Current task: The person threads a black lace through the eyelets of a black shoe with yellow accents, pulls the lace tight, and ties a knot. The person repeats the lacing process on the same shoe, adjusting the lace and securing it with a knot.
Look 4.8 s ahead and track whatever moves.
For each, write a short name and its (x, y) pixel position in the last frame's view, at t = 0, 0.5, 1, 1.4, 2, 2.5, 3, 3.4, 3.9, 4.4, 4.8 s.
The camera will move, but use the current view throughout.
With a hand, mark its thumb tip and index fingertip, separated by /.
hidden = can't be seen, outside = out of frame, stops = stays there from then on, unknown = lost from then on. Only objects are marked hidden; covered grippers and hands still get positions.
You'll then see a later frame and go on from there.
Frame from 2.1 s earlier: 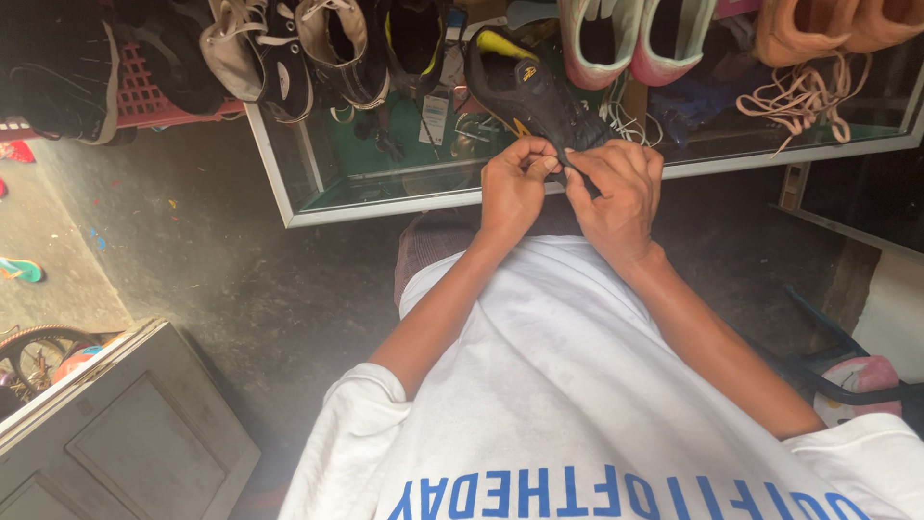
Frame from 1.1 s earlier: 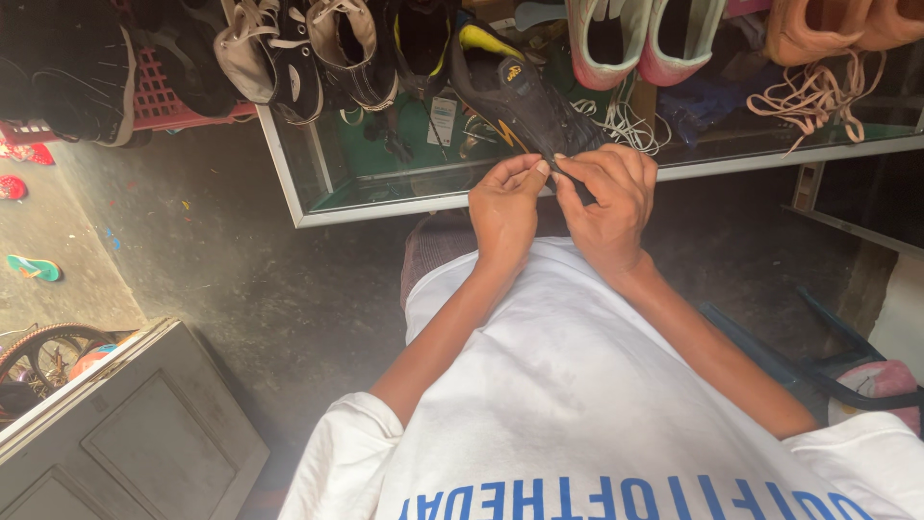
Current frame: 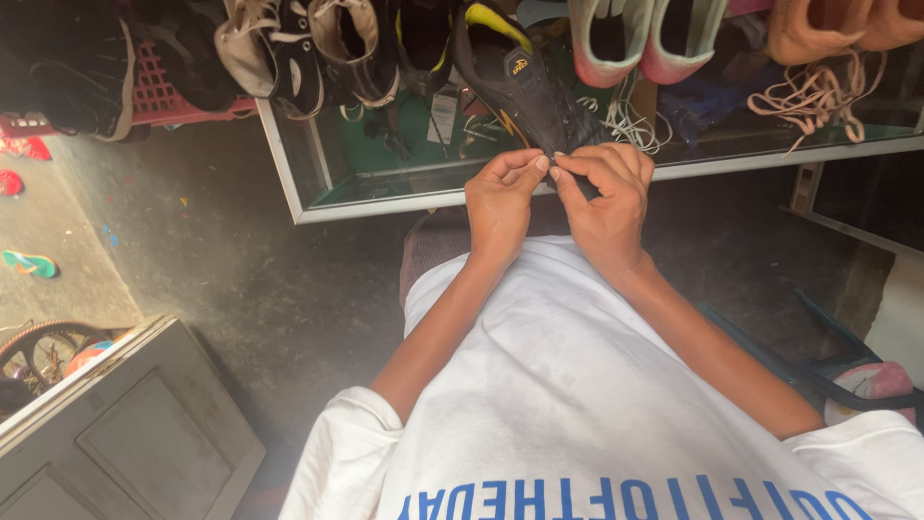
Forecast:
black shoe with yellow accents: (525, 91) (527, 94) (522, 98) (523, 102) (519, 106) (517, 106) (530, 112) (523, 132) stops
black shoelace: (550, 162) (549, 162) (546, 160) (545, 156) (538, 157) (535, 161) (541, 171) (530, 177) (532, 180) stops
left hand: (543, 161)/(542, 154) (544, 164)/(539, 158) (543, 163)/(535, 159) (542, 159)/(536, 151) (535, 158)/(531, 157) (529, 160)/(529, 152) (536, 172)/(540, 165) (528, 176)/(534, 170) (530, 179)/(534, 177) (540, 177)/(538, 176) (531, 179)/(530, 181)
right hand: (554, 173)/(561, 163) (563, 169)/(573, 158) (562, 163)/(568, 152) (562, 164)/(567, 152) (552, 167)/(554, 155) (549, 166)/(551, 153) (554, 152)/(588, 104) (547, 155)/(558, 130) (543, 167)/(561, 127) (548, 169)/(566, 112) (542, 170)/(566, 114)

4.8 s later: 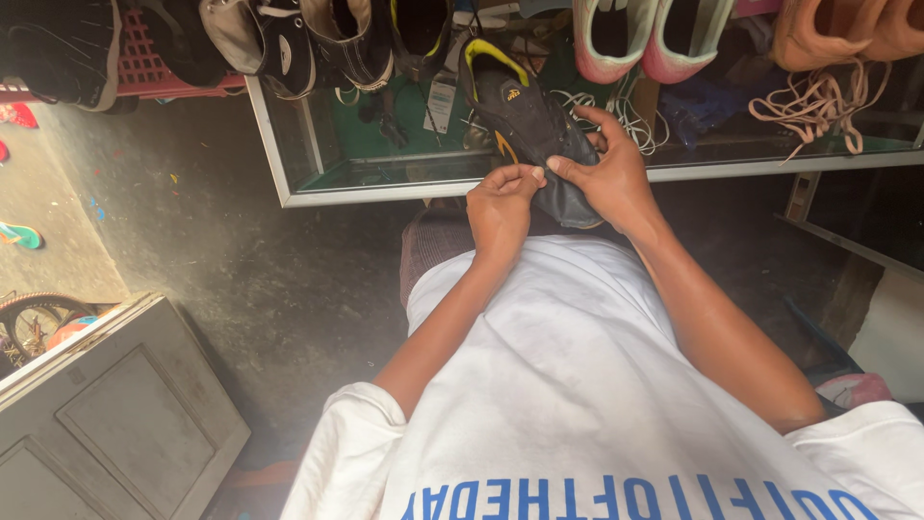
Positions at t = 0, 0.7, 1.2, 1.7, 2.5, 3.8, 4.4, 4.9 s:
black shoe with yellow accents: (531, 127) (536, 113) (543, 112) (546, 116) (507, 136) (498, 133) (482, 138) (482, 138)
black shoelace: (543, 173) (537, 171) (540, 170) (568, 155) (531, 181) (606, 180) (542, 187) (491, 175)
left hand: (536, 174)/(534, 175) (537, 170)/(534, 159) (537, 139)/(531, 93) (529, 121)/(516, 109) (489, 201)/(477, 182) (504, 134)/(459, 71) (486, 191)/(484, 168) (396, 171)/(399, 170)
right hand: (548, 165)/(574, 110) (552, 154)/(582, 114) (573, 175)/(578, 154) (598, 153)/(599, 149) (539, 194)/(546, 170) (685, 183)/(685, 189) (593, 210)/(591, 206) (604, 189)/(593, 188)

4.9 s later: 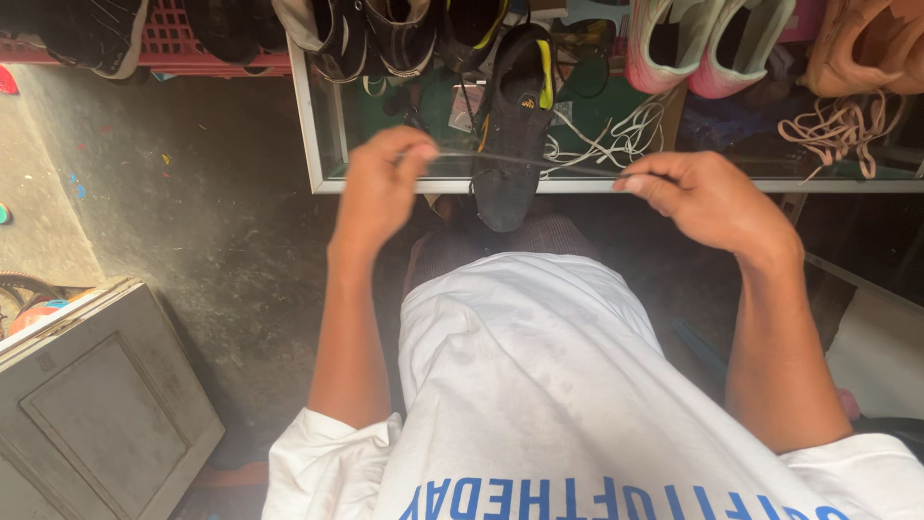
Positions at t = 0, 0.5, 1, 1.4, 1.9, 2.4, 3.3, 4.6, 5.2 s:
black shoelace: (523, 160) (506, 165) (492, 170) (501, 173) (495, 165) (491, 163) (495, 171) (499, 166) (512, 177)
left hand: (427, 148)/(429, 148) (537, 209)/(539, 161) (535, 236)/(533, 225) (510, 194)/(512, 188) (515, 180)/(511, 183) (522, 178)/(511, 177) (514, 185)/(518, 183) (527, 176)/(526, 181) (525, 210)/(489, 165)
right hand: (633, 183)/(620, 182) (542, 229)/(527, 220) (531, 230)/(530, 216) (540, 188)/(544, 173) (536, 167)/(542, 163) (531, 169)/(535, 168) (531, 177)/(537, 165) (537, 181)/(540, 173) (546, 179)/(543, 176)

